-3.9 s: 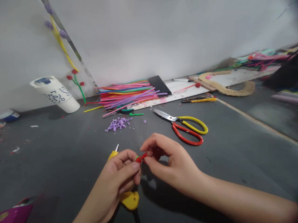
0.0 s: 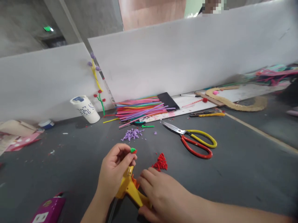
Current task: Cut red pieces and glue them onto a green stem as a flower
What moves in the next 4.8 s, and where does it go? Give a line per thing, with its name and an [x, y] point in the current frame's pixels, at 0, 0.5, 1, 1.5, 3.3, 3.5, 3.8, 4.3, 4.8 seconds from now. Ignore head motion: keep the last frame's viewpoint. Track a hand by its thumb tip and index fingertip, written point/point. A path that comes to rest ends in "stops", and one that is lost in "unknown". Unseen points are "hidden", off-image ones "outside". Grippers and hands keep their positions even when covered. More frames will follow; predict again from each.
green pipe-cleaner stem with red petals: [133, 151] [112, 141] [127, 149] [136, 152] [139, 156] [139, 155] [139, 156] [129, 150] [132, 153]
yellow hot glue gun: [128, 185] [124, 182] [159, 152] [179, 155] [183, 163] [183, 162] [181, 161] [166, 161] [128, 186]
left hand: [135, 153]/[131, 154] [114, 143]/[112, 143] [129, 147]/[126, 150] [136, 154]/[139, 156] [137, 158]/[141, 165] [136, 157]/[140, 163] [135, 158]/[140, 161] [127, 152]/[130, 153] [133, 155]/[133, 158]
right hand: [139, 209]/[141, 192] [129, 202]/[131, 182] [157, 165]/[157, 159] [170, 166]/[166, 172] [173, 175]/[168, 164] [172, 176]/[167, 164] [170, 175]/[168, 162] [165, 176]/[165, 173] [138, 190]/[137, 176]

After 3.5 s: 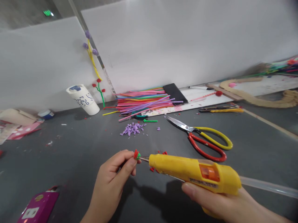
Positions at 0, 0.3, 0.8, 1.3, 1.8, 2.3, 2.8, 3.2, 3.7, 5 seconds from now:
green pipe-cleaner stem with red petals: [138, 155] [138, 156] [126, 149] [130, 153] [140, 156] [148, 163] [150, 163] [153, 169] [153, 170] [145, 161]
yellow hot glue gun: [197, 173] [195, 173] [172, 169] [122, 194] [141, 195] stops
left hand: [134, 158]/[139, 165] [133, 158]/[139, 162] [124, 151]/[127, 152] [130, 156]/[131, 158] [143, 159]/[143, 162] [149, 166]/[150, 170] [149, 168]/[152, 171] [149, 171]/[154, 180] [149, 171]/[153, 182] [144, 163]/[147, 167]
right hand: [178, 185]/[172, 166] [177, 184]/[173, 165] [169, 182]/[168, 177] [136, 192]/[136, 177] [151, 169]/[151, 174] [158, 168]/[152, 168] [160, 169]/[159, 173] [161, 175]/[163, 180] [161, 173]/[162, 177] [156, 166]/[155, 170]

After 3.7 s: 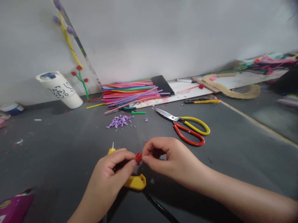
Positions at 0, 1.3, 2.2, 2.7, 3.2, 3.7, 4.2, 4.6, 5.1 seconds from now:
green pipe-cleaner stem with red petals: [139, 158] [130, 150] [136, 153] [137, 154] [137, 155] [138, 157] [139, 158] stops
left hand: [134, 159]/[138, 169] [129, 152]/[133, 155] [135, 156]/[138, 162] [136, 157]/[138, 167] [138, 159]/[141, 164] [138, 163]/[144, 166] [138, 162]/[146, 163] [138, 162]/[144, 165] [136, 162]/[140, 170]
right hand: [146, 160]/[146, 163] [142, 154]/[141, 159] [144, 156]/[144, 161] [143, 157]/[143, 159] [144, 156]/[143, 158] [146, 159]/[144, 163] [148, 157]/[147, 164] [149, 158]/[148, 163] [153, 156]/[146, 154]

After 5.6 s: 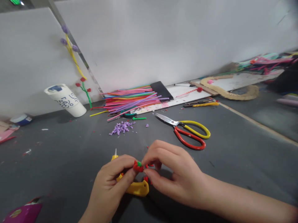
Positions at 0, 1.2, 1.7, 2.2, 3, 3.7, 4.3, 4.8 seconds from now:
green pipe-cleaner stem with red petals: [138, 165] [139, 169] [141, 178] [141, 180] [141, 181] [136, 170] [108, 153] [90, 152]
yellow hot glue gun: [133, 187] [133, 187] [133, 187] [133, 187] [133, 187] [133, 187] [115, 182] [144, 145]
left hand: [137, 168]/[143, 174] [142, 172]/[143, 181] [140, 180]/[143, 190] [140, 180]/[143, 191] [139, 180]/[146, 181] [138, 174]/[138, 174] [109, 154]/[111, 154] [93, 155]/[98, 156]
right hand: [149, 168]/[144, 169] [148, 170]/[147, 177] [147, 172]/[140, 178] [149, 174]/[139, 182] [149, 176]/[139, 180] [152, 170]/[140, 169] [128, 188]/[125, 179] [145, 159]/[142, 157]

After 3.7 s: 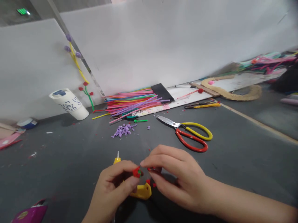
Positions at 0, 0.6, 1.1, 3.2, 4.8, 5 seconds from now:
green pipe-cleaner stem with red petals: [138, 173] [110, 156] [93, 156] [112, 173] [109, 160] [101, 154]
yellow hot glue gun: [136, 191] [117, 185] [145, 148] hidden [175, 172] [141, 180]
left hand: [140, 176]/[140, 177] [111, 157]/[114, 157] [96, 158]/[101, 159] [116, 176]/[117, 172] [111, 162]/[113, 161] [106, 155]/[108, 156]
right hand: [154, 173]/[141, 172] [131, 191]/[128, 182] [147, 162]/[143, 160] unknown

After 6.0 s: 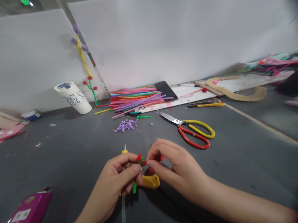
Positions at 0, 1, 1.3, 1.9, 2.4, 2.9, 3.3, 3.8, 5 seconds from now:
green pipe-cleaner stem with red petals: [140, 160] [144, 163] [144, 164] [144, 168] [145, 171] [144, 168] [143, 169] [136, 160] [114, 146]
left hand: [142, 163]/[142, 165] [146, 168]/[150, 168] [145, 169]/[149, 169] [143, 172]/[148, 175] [143, 175]/[149, 179] [144, 172]/[148, 174] [144, 174]/[148, 177] [134, 164]/[137, 162] [120, 146]/[120, 145]
right hand: [150, 160]/[152, 170] [152, 161]/[153, 168] [152, 161]/[153, 169] [155, 170]/[150, 173] [155, 170]/[153, 179] [152, 171]/[152, 174] [152, 168]/[153, 176] [155, 160]/[152, 165] [140, 189]/[138, 188]

